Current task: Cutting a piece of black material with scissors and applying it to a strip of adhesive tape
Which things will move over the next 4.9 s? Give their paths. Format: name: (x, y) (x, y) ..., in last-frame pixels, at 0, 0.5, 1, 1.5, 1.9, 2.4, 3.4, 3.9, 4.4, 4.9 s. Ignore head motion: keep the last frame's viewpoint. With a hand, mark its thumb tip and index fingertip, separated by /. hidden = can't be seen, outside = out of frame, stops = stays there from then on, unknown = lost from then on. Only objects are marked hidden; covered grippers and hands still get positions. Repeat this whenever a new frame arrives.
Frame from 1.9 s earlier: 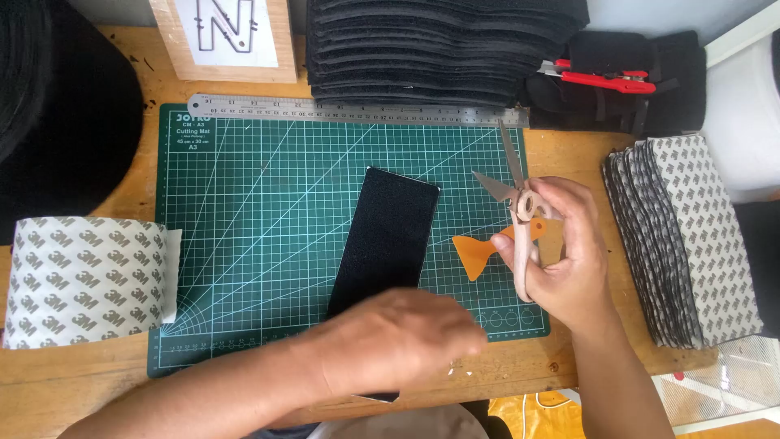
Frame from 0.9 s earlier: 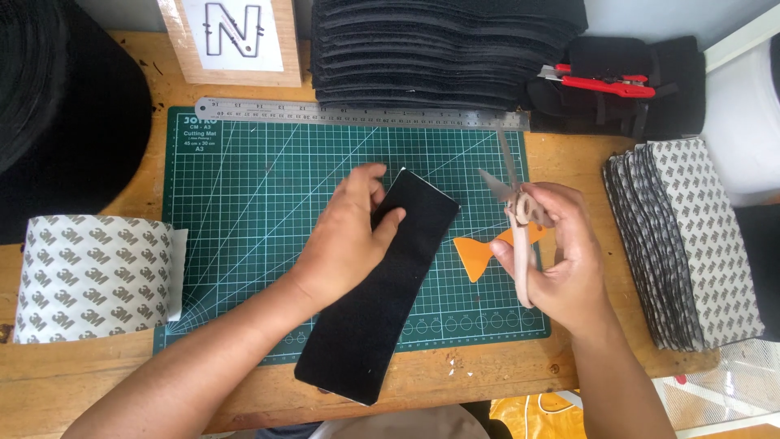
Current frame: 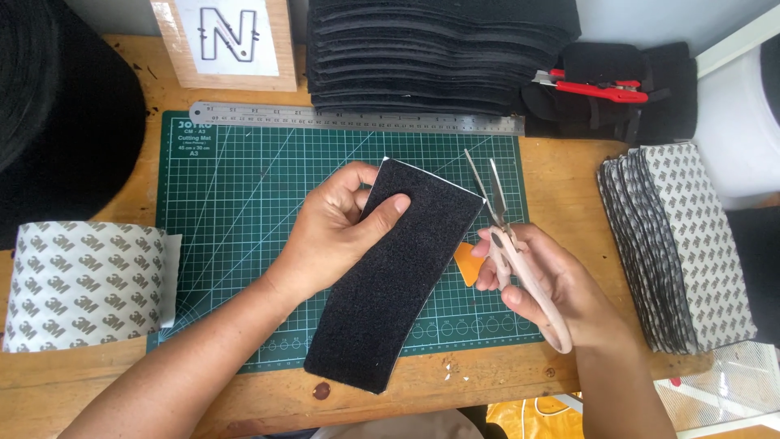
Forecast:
black fabric strip with adhesive backing: (391, 277) (393, 280) (394, 281) (394, 282) (395, 281) (395, 280) (378, 321) (381, 333) (374, 236) (314, 243)
pale pink scissors: (505, 240) (499, 239) (496, 236) (496, 235) (497, 234) (496, 228) (484, 246) (467, 270) (503, 224) (496, 244)
left hand: (400, 202)/(396, 193) (406, 207)/(401, 202) (408, 208)/(400, 202) (409, 211)/(399, 204) (408, 209)/(400, 202) (407, 207)/(399, 201) (419, 245)/(430, 222) (431, 261)/(451, 242) (427, 240)/(417, 190) (422, 232)/(409, 224)
right hand: (504, 295)/(483, 240) (501, 294)/(480, 240) (501, 293)/(480, 239) (500, 291)/(482, 246) (494, 290)/(485, 251) (489, 280)/(486, 250) (478, 293)/(474, 255) (471, 318)/(464, 269) (496, 279)/(480, 228) (500, 297)/(481, 250)

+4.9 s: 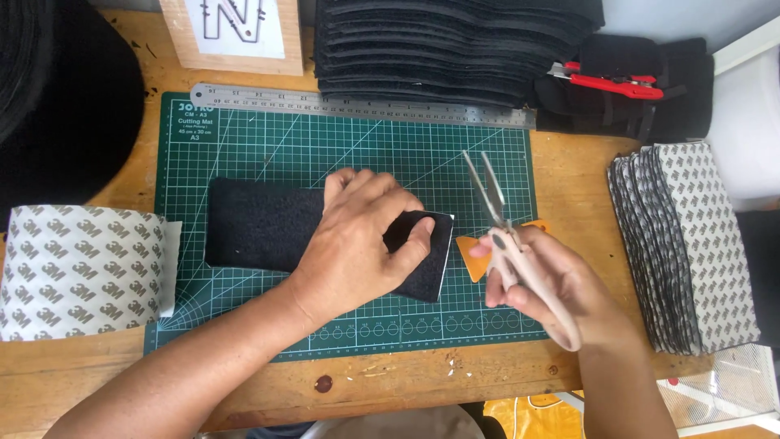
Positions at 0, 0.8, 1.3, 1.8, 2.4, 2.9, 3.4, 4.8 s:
pale pink scissors: (506, 240) (478, 260) (475, 258) (474, 259) (472, 260) (473, 254) (490, 247) (482, 243)
left hand: (431, 226)/(417, 218) (441, 239)/(420, 234) (439, 238)/(420, 235) (439, 237)/(417, 237) (437, 237)/(418, 236) (437, 236)/(417, 233) (436, 238)/(417, 239) (445, 250)/(444, 242)
right hand: (509, 294)/(490, 246) (490, 317)/(469, 265) (481, 311)/(468, 271) (480, 310)/(464, 268) (477, 310)/(468, 274) (480, 307)/(470, 267) (499, 301)/(473, 255) (511, 252)/(496, 219)

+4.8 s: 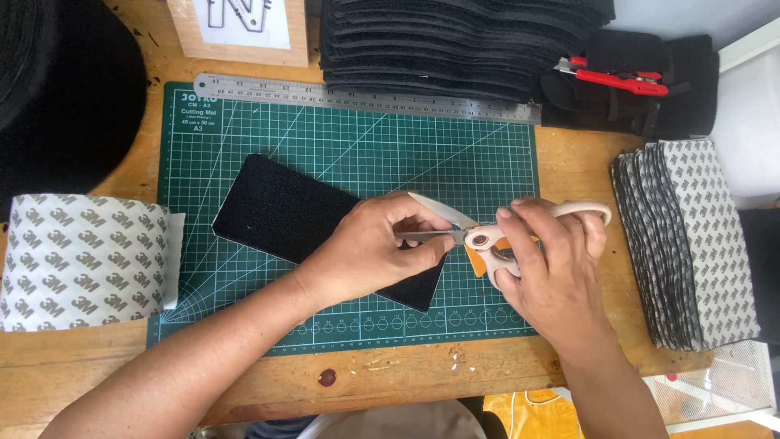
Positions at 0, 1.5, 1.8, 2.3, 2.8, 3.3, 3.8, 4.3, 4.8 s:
pale pink scissors: (487, 238) (537, 195) (569, 181) (565, 179) (568, 184) (549, 189) (547, 196) (546, 189) (537, 188)
left hand: (452, 244)/(451, 236) (421, 240)/(412, 263) (457, 365)/(460, 365) (458, 415)/(461, 409) outside/(460, 417) (470, 438)/(453, 422) outside/(453, 433) outside/(428, 436) outside
right hand: (517, 247)/(503, 213) (518, 230)/(552, 176) (554, 217)/(581, 169) (550, 211)/(568, 172) (558, 214)/(576, 182) (547, 226)/(582, 184) (540, 245)/(580, 240) (545, 238)/(580, 220) (550, 231)/(576, 211)

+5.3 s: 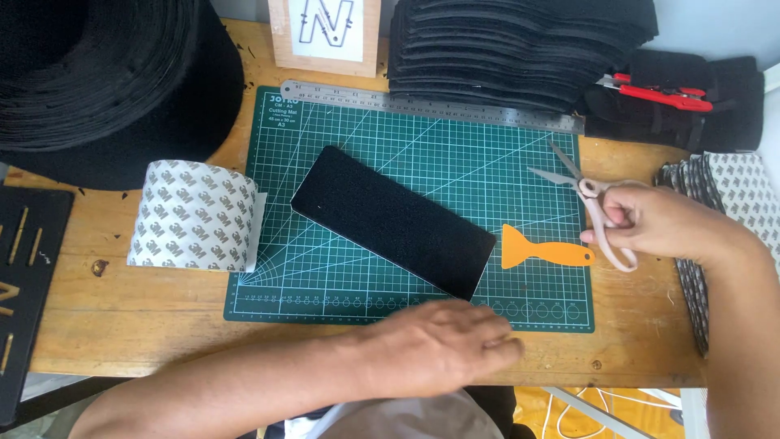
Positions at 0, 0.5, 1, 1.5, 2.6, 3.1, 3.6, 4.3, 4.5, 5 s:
black fabric strip with adhesive backing: (392, 223) (392, 223) (392, 223) (388, 223) (459, 171) (465, 246) (475, 287) stops
left hand: (471, 360)/(511, 357) (461, 299)/(458, 289) (475, 382)/(443, 378) (481, 322)/(458, 313) (404, 182)/(386, 161) (412, 188)/(425, 196) (438, 228)/(451, 226) (442, 233)/(457, 228) stops
right hand: (590, 244)/(633, 220) (611, 237)/(623, 232) (596, 218)/(591, 210) (443, 264)/(438, 200) (522, 212)/(523, 186) (511, 202)/(523, 175) (463, 222)/(458, 211) (460, 220)/(460, 212) (461, 222)/(461, 219) (472, 227)/(476, 232)

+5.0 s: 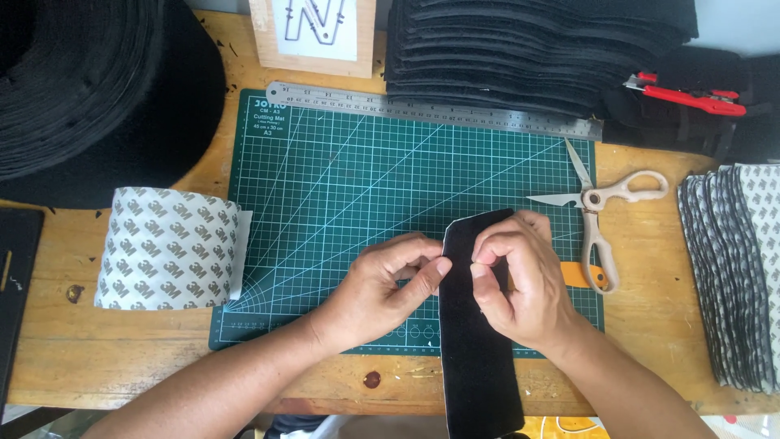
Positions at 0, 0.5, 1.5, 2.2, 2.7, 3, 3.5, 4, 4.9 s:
black fabric strip with adhesive backing: (478, 329) (467, 314) (455, 309) (455, 310) (452, 301) stops
left hand: (442, 264)/(460, 262) (423, 248)/(436, 248) (423, 241)/(423, 247) (418, 238)/(424, 242) (405, 228)/(415, 211) (399, 219)/(407, 214) (399, 224)/(393, 215) (389, 233)/(384, 222) (401, 228)/(401, 212)
right hand: (474, 259)/(479, 265) (551, 260)/(537, 274) (503, 246)/(500, 238) (502, 240)/(505, 250) (506, 239)/(499, 239) (515, 240)/(507, 238) stops

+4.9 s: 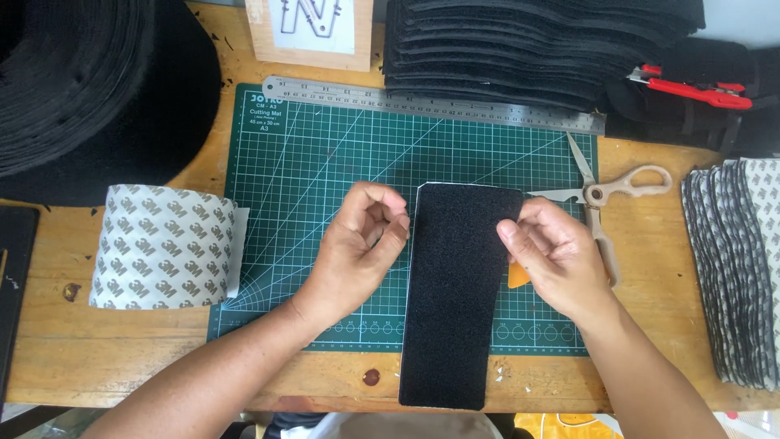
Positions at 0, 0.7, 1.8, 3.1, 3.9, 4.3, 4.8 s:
left hand: (399, 224)/(400, 208) (400, 234)/(398, 225) (409, 218)/(408, 221) outside outside (484, 425)/(419, 402) (429, 244)/(427, 217)
right hand: (513, 232)/(504, 228) (513, 229)/(504, 226) (513, 227)/(505, 223) (503, 223)/(513, 231) (503, 224)/(513, 233) (505, 223)/(518, 235) (500, 234)/(514, 248)

